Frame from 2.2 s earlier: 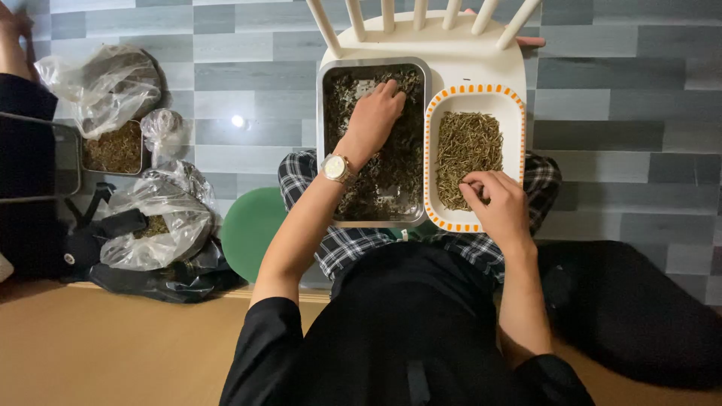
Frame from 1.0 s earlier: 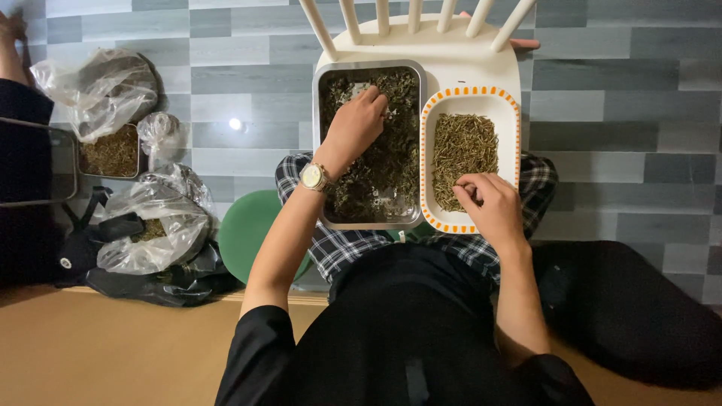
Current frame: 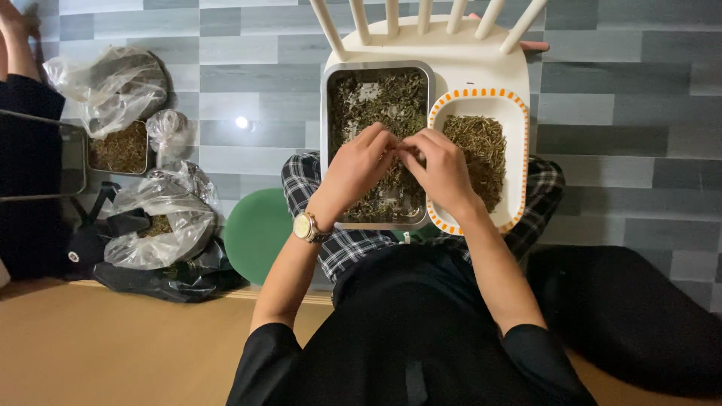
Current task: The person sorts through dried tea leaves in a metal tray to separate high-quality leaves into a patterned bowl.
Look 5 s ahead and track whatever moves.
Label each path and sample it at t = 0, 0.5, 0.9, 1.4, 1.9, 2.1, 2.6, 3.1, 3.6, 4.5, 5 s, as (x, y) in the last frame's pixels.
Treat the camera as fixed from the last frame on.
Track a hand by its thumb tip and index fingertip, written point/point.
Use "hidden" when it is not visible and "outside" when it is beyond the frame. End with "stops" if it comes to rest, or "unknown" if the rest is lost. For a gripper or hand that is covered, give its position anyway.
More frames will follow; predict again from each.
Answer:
left hand: (395, 155)/(389, 147) (371, 197)/(357, 187) (349, 188)/(353, 169) (366, 135)/(367, 112) (361, 178)/(352, 161) (354, 174)/(352, 165) (358, 167)/(349, 163) (385, 181)/(378, 173) (384, 193)/(380, 189) (377, 153)/(373, 145) (366, 163)/(381, 146)
right hand: (401, 155)/(404, 150) (402, 175)/(407, 132) (387, 164)/(383, 141) (400, 168)/(393, 136) (387, 161)/(383, 148) (383, 160)/(380, 151) (383, 162)/(387, 156) (389, 187)/(396, 177) (389, 195)/(394, 188) (471, 175)/(478, 176) (462, 181)/(471, 183)

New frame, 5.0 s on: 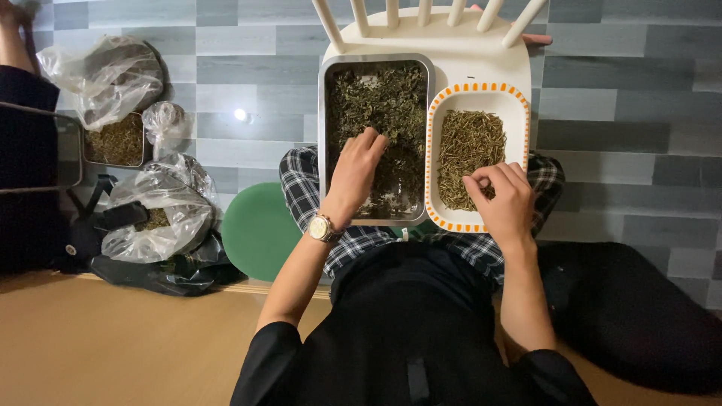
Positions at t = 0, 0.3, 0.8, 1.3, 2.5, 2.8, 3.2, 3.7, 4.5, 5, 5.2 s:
left hand: (369, 158)/(384, 141) (382, 152)/(381, 145) (375, 156)/(380, 150) (381, 165)/(381, 160) (394, 192)/(394, 154) (362, 174)/(378, 148) (375, 156)/(383, 133) (392, 152)/(392, 143) (401, 197)/(401, 189) (395, 202)/(391, 193) (406, 203)/(404, 194)
right hand: (466, 178)/(476, 180) (466, 180)/(475, 181) (460, 182)/(469, 183) (439, 187)/(445, 185) (467, 178)/(472, 177) (480, 175)/(486, 175) (428, 180)/(432, 177) (424, 177)/(429, 171) (409, 190)/(412, 188) (408, 199)/(412, 197) (413, 197)/(416, 194)

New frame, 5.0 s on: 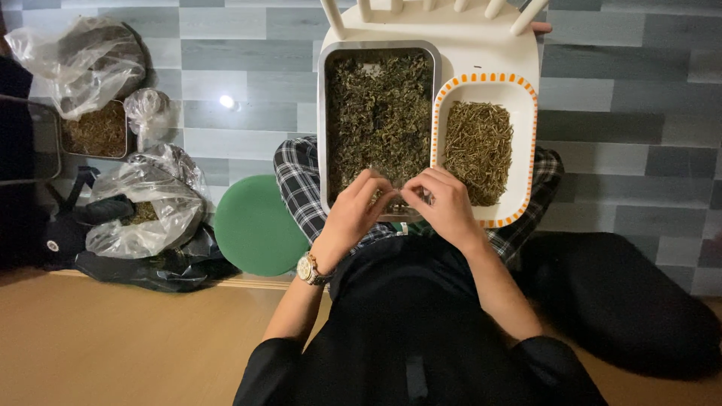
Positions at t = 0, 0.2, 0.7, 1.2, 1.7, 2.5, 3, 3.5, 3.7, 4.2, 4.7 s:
left hand: (392, 196)/(388, 188) (403, 198)/(402, 189) (373, 143)/(386, 123) (377, 155)/(373, 142) (382, 124)/(389, 110) (378, 147)/(384, 137) (413, 189)/(408, 183) (415, 185)/(408, 182) (397, 168)/(391, 164) (381, 123)/(371, 80) (369, 152)/(384, 128)
right hand: (404, 193)/(408, 191) (409, 191)/(412, 187) (459, 173)/(462, 168) (473, 168)/(482, 169) (471, 169)/(479, 170) (457, 174)/(464, 173) (410, 200)/(419, 186) (416, 187)/(423, 181) (428, 182)/(433, 180) (478, 170)/(484, 179) (469, 173)/(477, 178)

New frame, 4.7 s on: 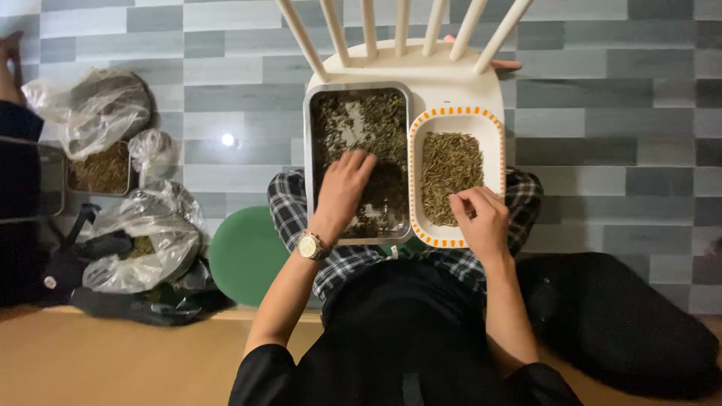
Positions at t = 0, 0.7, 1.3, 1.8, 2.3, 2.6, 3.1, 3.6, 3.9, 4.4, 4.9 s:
left hand: (359, 179)/(372, 157) (329, 150)/(322, 150) (335, 165)/(341, 157) (340, 166)/(342, 159) (373, 187)/(372, 182) (374, 193)/(371, 186) (366, 202)/(374, 191) (347, 155)/(344, 149) (345, 148)/(345, 138) (352, 154)/(346, 147) (380, 185)/(375, 182)
right hand: (452, 196)/(459, 200) (445, 199)/(452, 204) (440, 200)/(448, 204) (437, 202)/(445, 205) (384, 192)/(393, 183) (378, 190)/(384, 184) (436, 187)/(440, 186) (449, 192)/(454, 187) (445, 192)/(450, 188) (440, 194)/(444, 192) (402, 193)/(407, 190)

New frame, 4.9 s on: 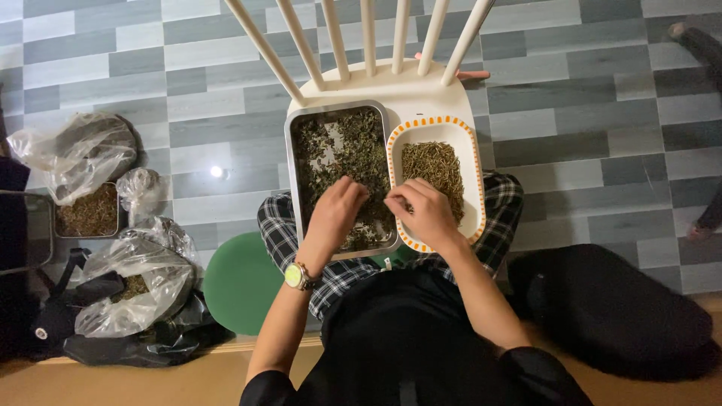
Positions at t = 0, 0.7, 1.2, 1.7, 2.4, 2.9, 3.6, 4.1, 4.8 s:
left hand: (365, 198)/(359, 195) (370, 212)/(362, 206) (364, 213)/(357, 208) (346, 174)/(341, 170) (372, 172)/(370, 162) (352, 176)/(345, 176) (360, 180)/(372, 157) (342, 170)/(349, 149) (340, 177)/(342, 169)
right hand: (387, 203)/(392, 201) (371, 207)/(376, 201) (371, 209)/(376, 204) (375, 209)/(378, 203) (408, 211)/(412, 207) (397, 212)/(403, 209) stops

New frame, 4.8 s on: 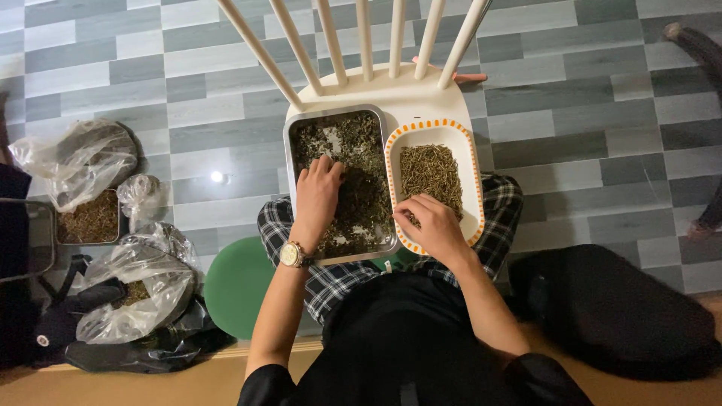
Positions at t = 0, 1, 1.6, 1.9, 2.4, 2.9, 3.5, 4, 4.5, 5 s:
left hand: (338, 178)/(339, 170) (334, 165)/(331, 163) (337, 160)/(336, 152) (338, 168)/(331, 156) (336, 168)/(332, 161) (332, 169)/(332, 164) (351, 210)/(354, 188) (344, 200)/(347, 188) (355, 221)/(344, 190) (354, 223)/(344, 195)
right hand: (395, 217)/(400, 213) (404, 219)/(407, 213) (402, 219)/(405, 217) (401, 218)/(405, 216) (400, 220)/(405, 219) (400, 222)/(405, 220) (400, 224)/(405, 221) (381, 225)/(387, 213) (367, 215)/(366, 201) (369, 206)/(365, 201)

